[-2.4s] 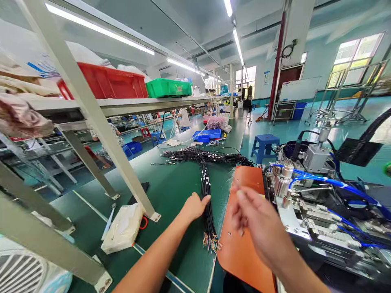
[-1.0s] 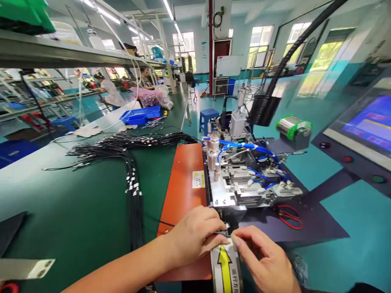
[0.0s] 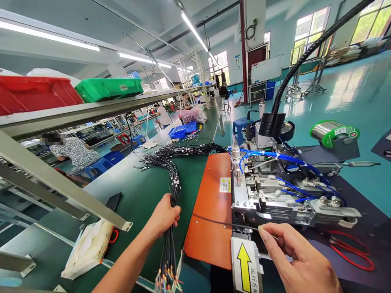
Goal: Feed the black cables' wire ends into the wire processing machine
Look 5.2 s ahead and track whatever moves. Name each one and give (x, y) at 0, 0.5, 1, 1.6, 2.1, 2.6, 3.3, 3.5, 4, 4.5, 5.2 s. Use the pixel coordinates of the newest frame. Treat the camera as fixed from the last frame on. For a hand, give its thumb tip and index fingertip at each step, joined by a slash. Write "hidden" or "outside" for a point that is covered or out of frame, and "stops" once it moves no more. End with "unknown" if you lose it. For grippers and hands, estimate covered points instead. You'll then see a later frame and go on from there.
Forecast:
bundle of black cables: (175, 179) (183, 185) (182, 178) (187, 188) stops
black cable with colored wire ends: (205, 218) (209, 238) (203, 233) (197, 227) (194, 227) stops
left hand: (179, 210)/(178, 201) (187, 212)/(191, 201) (182, 202)/(197, 195) (247, 235)/(247, 242) (245, 238)/(244, 244) (245, 236)/(244, 243) (243, 233)/(243, 240) (242, 233)/(243, 238) (243, 235)/(243, 240) (245, 241)/(247, 248) (244, 237)/(245, 242)
right hand: (263, 235)/(262, 234) (291, 236)/(287, 238) unknown

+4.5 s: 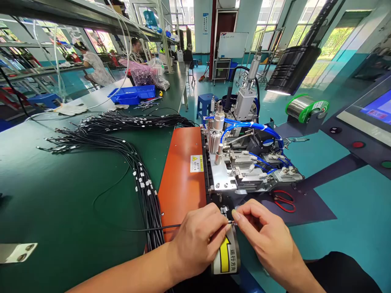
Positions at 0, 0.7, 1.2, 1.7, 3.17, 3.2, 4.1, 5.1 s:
left hand: (226, 227)/(226, 233) (224, 223)/(224, 228) (222, 221)/(221, 226) (221, 221)/(220, 226) (221, 218)/(219, 224) (221, 218)/(219, 224) (221, 220)/(219, 225) (223, 226)/(227, 228)
right hand: (234, 213)/(235, 225) (237, 223)/(234, 218) (240, 222)/(238, 219) (239, 221)/(237, 220) (236, 231)/(229, 212) (236, 229)/(230, 212) (229, 213)/(227, 217) (235, 220)/(236, 233)

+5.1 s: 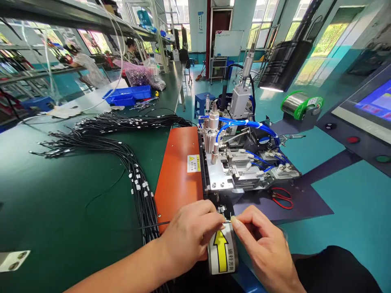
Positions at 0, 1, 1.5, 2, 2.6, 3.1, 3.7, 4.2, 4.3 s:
left hand: (220, 227)/(225, 228) (218, 221)/(221, 221) (208, 216)/(220, 211) (208, 216)/(219, 211) (209, 215)/(219, 212) (210, 216)/(219, 214) stops
right hand: (233, 220)/(234, 233) (230, 211)/(231, 220) (228, 205)/(228, 212) (228, 204)/(227, 212) (228, 205)/(227, 212) (230, 209)/(224, 216) (228, 209)/(229, 219) (231, 208)/(231, 212) (231, 205)/(227, 204)

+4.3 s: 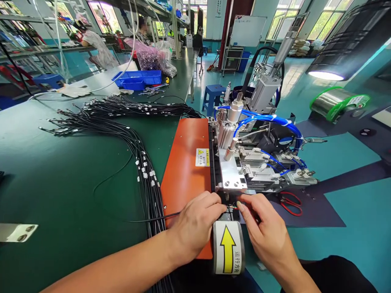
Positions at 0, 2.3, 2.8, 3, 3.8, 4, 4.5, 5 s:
black cable with colored wire ends: (159, 218) (163, 202) stops
black cable with colored wire ends: hidden hidden (170, 229) (169, 234) (178, 202) (177, 206) (180, 209) (179, 209)

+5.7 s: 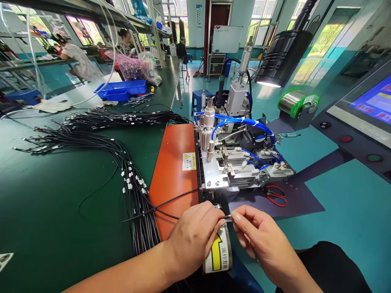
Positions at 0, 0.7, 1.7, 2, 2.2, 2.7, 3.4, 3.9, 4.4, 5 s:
black cable with colored wire ends: (166, 215) (166, 215) (166, 215) (164, 216) (162, 218) (161, 221) stops
left hand: (222, 223)/(224, 222) (221, 221)/(219, 227) (221, 223)/(218, 229) (217, 219)/(222, 217) (209, 216)/(221, 209) (206, 215)/(216, 214) (205, 216)/(215, 213) (205, 216)/(214, 214) (205, 217)/(214, 215) (210, 216)/(218, 213)
right hand: (233, 211)/(235, 229) (232, 215)/(228, 220) (232, 209)/(231, 220) (230, 207)/(228, 215) (227, 203)/(225, 211) (223, 202)/(220, 206) stops

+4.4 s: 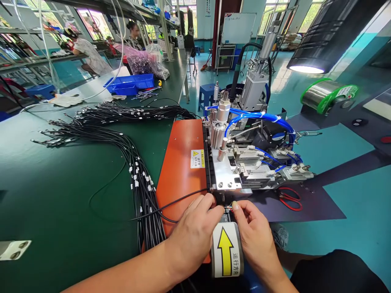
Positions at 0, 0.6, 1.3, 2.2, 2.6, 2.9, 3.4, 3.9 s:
left hand: (215, 218)/(225, 217) (220, 219)/(228, 215) (217, 221)/(230, 211) (217, 221)/(229, 213) (218, 219)/(229, 211) (217, 217)/(222, 215) (216, 217)/(221, 217) (212, 220)/(222, 214)
right hand: (233, 204)/(229, 212) (234, 204)/(231, 211) (234, 204)/(231, 211) (233, 203)/(231, 207) (234, 205)/(232, 210) (234, 202)/(231, 210) (233, 210)/(231, 221) (236, 206)/(234, 214)

